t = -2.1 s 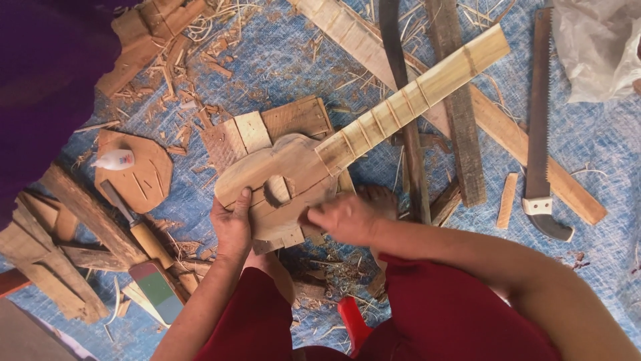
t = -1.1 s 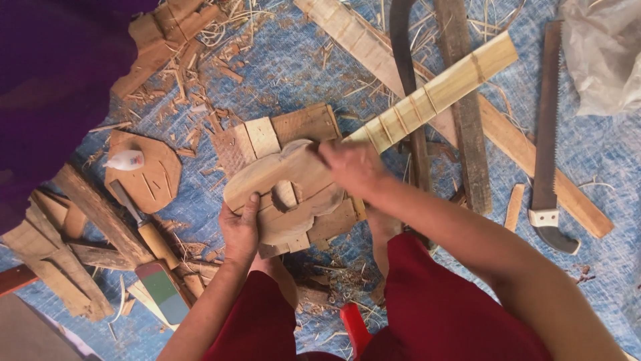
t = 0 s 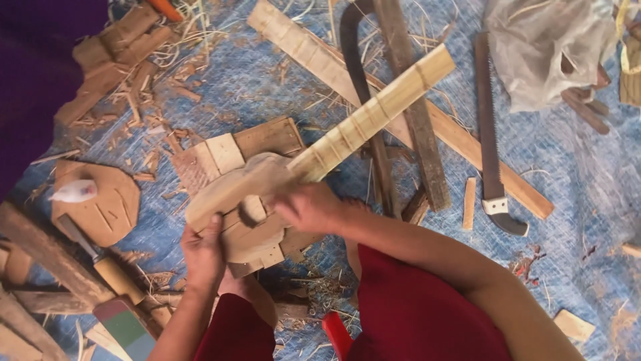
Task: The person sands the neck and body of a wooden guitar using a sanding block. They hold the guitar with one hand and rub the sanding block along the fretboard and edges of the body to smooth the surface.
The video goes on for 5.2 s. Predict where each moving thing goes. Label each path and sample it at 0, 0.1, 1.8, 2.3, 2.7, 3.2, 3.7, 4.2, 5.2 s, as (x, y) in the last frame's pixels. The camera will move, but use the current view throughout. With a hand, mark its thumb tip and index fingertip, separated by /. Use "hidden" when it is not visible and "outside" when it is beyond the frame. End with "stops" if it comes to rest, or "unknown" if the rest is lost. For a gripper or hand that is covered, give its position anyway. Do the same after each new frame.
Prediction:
small wooden guitar: (295, 174) (299, 166) (291, 162) stops
dark red sandpaper piece: (279, 204) (307, 170) (313, 175) stops
curved sickle with wooden handle: (365, 98) (365, 98) (365, 98) (336, 112) (301, 135) stops
pale plank with fret marks: (330, 70) (330, 70) (330, 70) (330, 70) (330, 70) (351, 80) (454, 198) (504, 202) (303, 164)
left hand: (219, 212)/(213, 212) (211, 211)/(206, 214) (76, 307)/(63, 296) (94, 284)/(86, 277) (100, 282)/(91, 273) (105, 276)/(97, 265) (100, 265)/(94, 256) (127, 240)/(123, 231) (171, 220)/(173, 208)
right hand: (268, 204)/(278, 202) (295, 177)/(304, 171) (418, 142)/(415, 141) (373, 182)/(382, 161) (391, 147)/(391, 131) (402, 152)/(418, 118) (479, 265)/(470, 268) (530, 269)/(528, 278) (434, 114)/(438, 101)

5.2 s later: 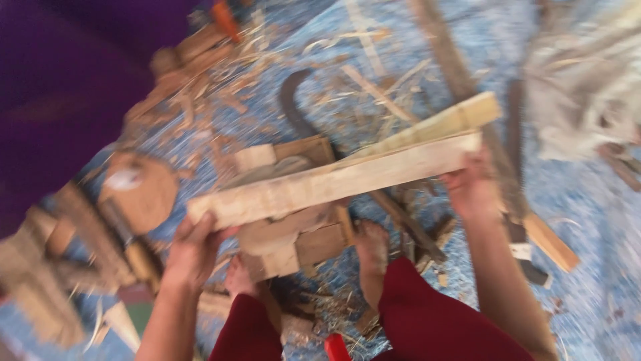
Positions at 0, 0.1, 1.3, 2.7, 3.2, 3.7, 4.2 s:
small wooden guitar: (316, 168) (316, 168) (316, 168) (326, 179) (325, 182) (325, 178) (320, 181)
dark red sandpaper piece: (344, 193) (344, 193) (344, 193) (344, 192) (348, 182) (276, 168) hidden
pale plank with fret marks: (339, 180) (330, 182) (464, 185) (447, 222) stops
left hand: (212, 213)/(215, 203) (209, 213)/(210, 203) (229, 231)/(233, 220) (227, 227)/(220, 215) (232, 228)/(227, 218) (257, 225)/(248, 226) (250, 226)/(243, 227)
right hand: (467, 153)/(472, 141) (459, 157)/(466, 138) (479, 200)/(481, 184) (357, 192)/(353, 176) (352, 186)/(356, 174) (278, 173)/(285, 171) (289, 159)/(291, 157)

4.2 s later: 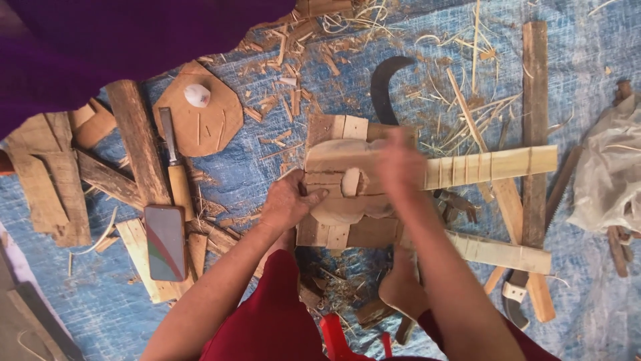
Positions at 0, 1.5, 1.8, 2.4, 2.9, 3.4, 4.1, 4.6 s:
small wooden guitar: (401, 174) (407, 178) (413, 180) (406, 178) (402, 178) (403, 178) (404, 180) (402, 184)
left hand: (323, 195)/(310, 192) (312, 182)/(313, 189) (336, 196)/(329, 187) (335, 182)/(337, 184) (333, 180)/(331, 184) (328, 184)/(327, 183) stops
right hand: (381, 143)/(384, 142) (360, 208)/(362, 207) (339, 227)/(343, 224) (353, 215)/(353, 210) (373, 194)/(377, 195) (375, 160)/(382, 148) (386, 208)/(394, 197) (394, 208)/(397, 199)

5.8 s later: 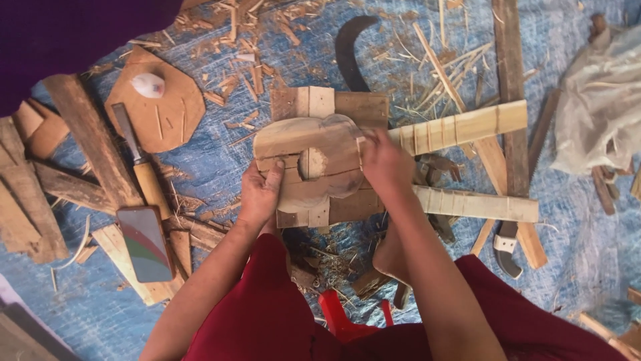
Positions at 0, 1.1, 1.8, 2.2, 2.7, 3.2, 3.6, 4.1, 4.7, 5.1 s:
small wooden guitar: (367, 148) (351, 158) (345, 157) (345, 158) (344, 157) (328, 158) (322, 163) (325, 162) (323, 163) (315, 165)
dark red sandpaper piece: (365, 137) hidden (376, 136) (370, 148) (388, 141) (390, 156) (366, 118) (374, 136) (364, 158) (383, 135)
left hand: (284, 162)/(282, 165) (268, 164)/(268, 168) (259, 165)/(259, 168) (256, 164)/(254, 167) (257, 165)/(254, 170) (234, 168)/(233, 168) (221, 170)/(219, 172) (225, 172)/(222, 177) (223, 168)/(220, 173) (212, 171)/(210, 172)
right hand: (366, 148)/(370, 142) (357, 190)/(361, 186) (366, 144)/(369, 145) (368, 152)/(370, 147) (379, 151)/(384, 145) (380, 164)/(392, 155) (362, 127)/(366, 125) (367, 147)/(370, 138) (358, 171)/(359, 157) (374, 140)/(379, 134)

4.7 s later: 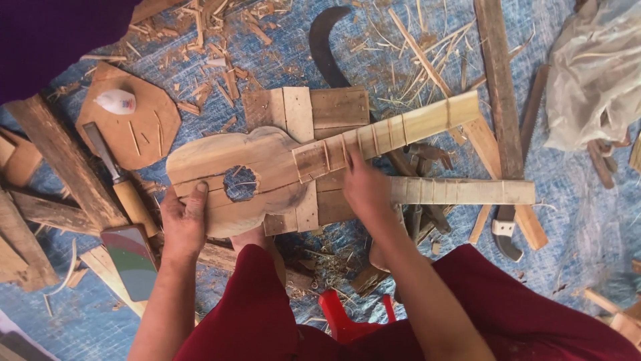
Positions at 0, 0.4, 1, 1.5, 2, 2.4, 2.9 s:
small wooden guitar: (306, 162) (297, 165) (298, 166) (300, 172) (285, 173) (280, 173) (280, 170)
dark red sandpaper piece: (350, 152) (366, 127) (360, 144) (384, 155) (411, 139) (410, 127) (412, 127)
left hand: (201, 179)/(199, 183) (189, 183)/(188, 183) (190, 181)/(189, 182) (196, 183)/(195, 181) (170, 191)/(166, 173) (155, 196)/(154, 181) (157, 192)/(155, 178)
right hand: (344, 167)/(344, 153) (357, 133)/(363, 126) (358, 148)/(359, 144) (377, 157)/(385, 151) (405, 141)/(403, 131) (410, 128)/(404, 126) (408, 125)/(405, 128)

